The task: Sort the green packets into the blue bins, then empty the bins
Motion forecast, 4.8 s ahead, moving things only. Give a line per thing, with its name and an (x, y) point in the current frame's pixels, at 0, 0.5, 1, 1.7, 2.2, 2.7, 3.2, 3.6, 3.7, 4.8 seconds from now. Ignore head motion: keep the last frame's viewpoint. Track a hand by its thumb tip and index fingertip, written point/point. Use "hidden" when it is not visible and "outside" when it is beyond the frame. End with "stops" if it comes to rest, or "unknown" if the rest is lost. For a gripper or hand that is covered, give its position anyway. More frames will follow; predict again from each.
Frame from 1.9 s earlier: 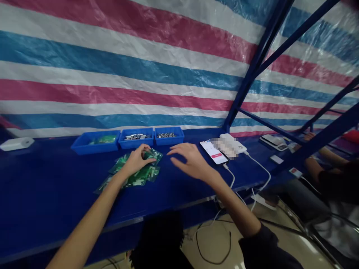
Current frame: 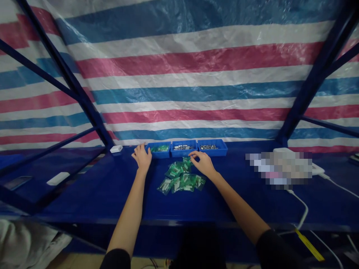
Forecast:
green plastic packet: hidden (187, 165) (190, 159) (169, 143) (148, 147) hidden hidden hidden hidden hidden
green plastic packet: hidden hidden hidden (188, 161) (188, 161) (188, 161) (189, 162) (192, 155) (190, 154) (161, 141)
left hand: (150, 148)/(146, 143) (166, 150)/(165, 146) (187, 161)/(184, 159) (166, 145)/(165, 146) (146, 151)/(143, 145) (158, 149)/(159, 149) (180, 156)/(182, 155) (183, 157)/(182, 148) (183, 157)/(182, 149) (159, 143)/(159, 144)
right hand: (192, 158)/(189, 157) (184, 172)/(184, 162) (187, 165)/(187, 152) (191, 154)/(191, 151) (192, 158)/(190, 157) (189, 169)/(187, 160) (189, 166)/(189, 159) (191, 160)/(192, 151) (189, 159)/(190, 153) (192, 155)/(191, 150)

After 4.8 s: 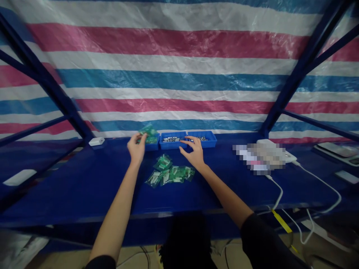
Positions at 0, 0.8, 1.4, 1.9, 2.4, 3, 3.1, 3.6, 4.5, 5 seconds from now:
green plastic packet: hidden hidden hidden (174, 162) (177, 145) (170, 141) (151, 138) hidden hidden hidden
green plastic packet: hidden hidden hidden hidden hidden (174, 168) (174, 168) (174, 168) (174, 159) (177, 145)
left hand: (146, 135)/(145, 136) (141, 141)/(137, 132) (162, 144)/(162, 146) (171, 159)/(169, 155) (174, 147)/(174, 147) (162, 141)/(161, 139) (144, 136)/(143, 134) (132, 143)/(128, 140) (159, 141)/(160, 141) (174, 148)/(173, 149)
right hand: (181, 147)/(180, 142) (180, 150)/(179, 147) (183, 182)/(174, 165) (178, 160)/(176, 159) (179, 147)/(181, 144) (180, 147)/(181, 142) (181, 146)/(182, 143) (182, 148)/(181, 146) (175, 165)/(175, 155) (179, 148)/(179, 144)

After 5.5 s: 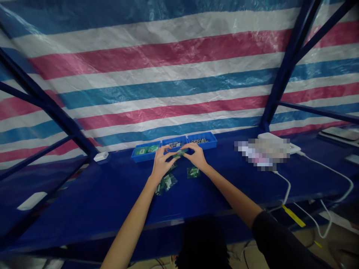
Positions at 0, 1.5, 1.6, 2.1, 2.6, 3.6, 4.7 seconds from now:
green plastic packet: (194, 173) (194, 173) (192, 170) (188, 163) (188, 150) (181, 149) hidden
left hand: (176, 156)/(176, 154) (166, 153)/(165, 147) (167, 166)/(165, 156) (183, 170)/(180, 165) (184, 162)/(182, 159) (180, 153)/(181, 155) (138, 148)/(141, 144)
right hand: (181, 153)/(181, 150) (185, 173)/(183, 162) (191, 179)/(185, 162) (189, 168)/(187, 157) (184, 149)/(185, 146) (185, 152)/(184, 152) (179, 158)/(176, 161)

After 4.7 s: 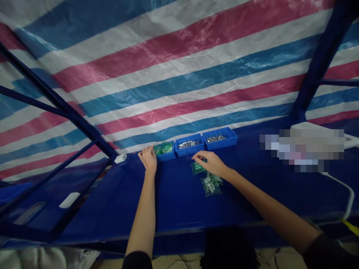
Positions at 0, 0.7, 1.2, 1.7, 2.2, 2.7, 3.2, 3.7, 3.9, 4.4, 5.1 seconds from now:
green plastic packet: (198, 167) (199, 163) (196, 163) (194, 151) (198, 149) (194, 148) (197, 153) (198, 155) (197, 157) (199, 153) (154, 149)
left hand: (152, 148)/(155, 145) (161, 147)/(159, 145) (180, 148)/(180, 145) (194, 155)/(191, 153) (193, 154)/(192, 155) (193, 153)/(192, 155) (193, 154)/(193, 154) (193, 157)/(193, 156) (194, 158)/(194, 155) (193, 159)/(195, 161) (146, 150)/(146, 148)
right hand: (195, 158)/(192, 161) (196, 165)/(195, 160) (197, 169)/(195, 161) (197, 152)/(197, 149) (208, 150)/(206, 142) (321, 144)/(318, 135) (255, 149)/(248, 142) (198, 159)/(195, 152) (200, 156)/(198, 156) (210, 153)/(207, 159) (202, 154)/(199, 152)

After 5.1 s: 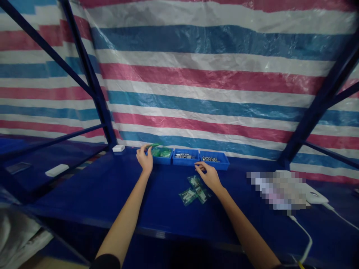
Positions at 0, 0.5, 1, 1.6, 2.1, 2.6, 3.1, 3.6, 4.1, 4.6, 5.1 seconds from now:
green plastic packet: (195, 182) (195, 182) (194, 179) (200, 171) (199, 171) (198, 172) (198, 163) (202, 161) (168, 146) (166, 149) (166, 151)
left hand: (150, 147)/(150, 146) (153, 148)/(154, 149) (175, 146)/(177, 146) (203, 158)/(204, 159) (201, 172)/(198, 170) (204, 174)/(202, 172) (198, 161)/(196, 159) (199, 164)/(201, 161) (170, 145)/(167, 142) (167, 146)/(168, 145) (167, 148)/(168, 149)
right hand: (197, 167)/(195, 165) (192, 168)/(189, 168) (191, 182)/(195, 172) (194, 174)/(197, 170) (200, 174)/(199, 168) (200, 174)/(199, 167) (199, 166)/(199, 162) (205, 161)/(204, 164) (202, 160)/(201, 160) stops

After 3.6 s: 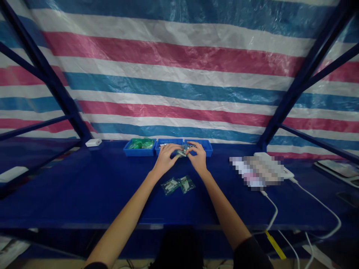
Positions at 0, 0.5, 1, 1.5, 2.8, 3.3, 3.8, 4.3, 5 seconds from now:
green plastic packet: (183, 152) (147, 138) (147, 141) (147, 144) hidden hidden hidden hidden hidden
green plastic packet: (186, 185) (186, 185) (186, 185) (186, 185) (183, 163) (180, 153) (179, 156) (146, 145) (145, 144)
left hand: (180, 155)/(182, 152) (149, 137)/(146, 134) (147, 138)/(149, 137) (147, 140)/(149, 142) (174, 155)/(175, 147) (179, 155)/(178, 154) (177, 154)/(178, 152) (141, 142)/(143, 141) (143, 145)/(146, 140)
right hand: (187, 152)/(185, 154) (183, 151)/(183, 150) (182, 150)/(180, 151) (182, 150)/(180, 151) (179, 167)/(181, 160) (182, 154)/(181, 153) (180, 154)/(181, 148) (182, 155)/(181, 152) (184, 153)/(182, 153)

